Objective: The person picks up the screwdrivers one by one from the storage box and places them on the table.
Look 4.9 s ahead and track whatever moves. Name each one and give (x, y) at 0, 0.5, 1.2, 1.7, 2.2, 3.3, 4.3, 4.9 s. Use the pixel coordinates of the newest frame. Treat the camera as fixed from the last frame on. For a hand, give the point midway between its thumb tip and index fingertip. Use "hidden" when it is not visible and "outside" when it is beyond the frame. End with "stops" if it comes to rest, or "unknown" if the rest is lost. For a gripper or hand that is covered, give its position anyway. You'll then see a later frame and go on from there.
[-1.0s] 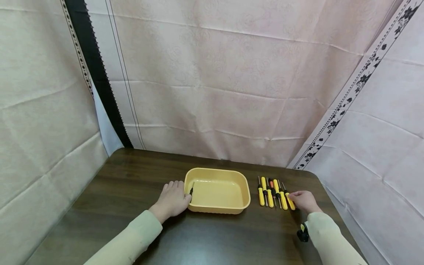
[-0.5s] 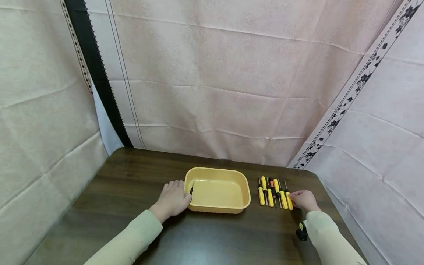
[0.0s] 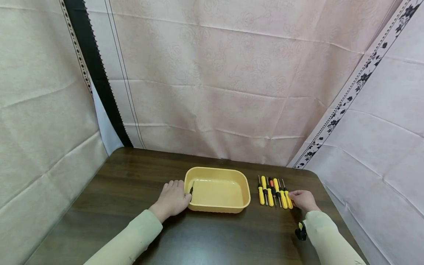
black-handled screwdriver: (191, 190) (191, 190) (191, 190) (191, 190) (191, 190) (191, 191) (202, 195) (203, 197)
right hand: (288, 196) (288, 197) (281, 178) (265, 173) (235, 173) (192, 194) (200, 193) (203, 200)

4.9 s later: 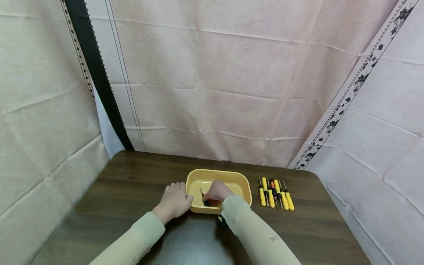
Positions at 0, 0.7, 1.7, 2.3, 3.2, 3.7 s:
black-handled screwdriver: (204, 198) (204, 198) (227, 180) (255, 180) (294, 194) (293, 199)
right hand: (204, 201) (204, 202) (224, 179) (253, 177) (292, 192) (292, 197)

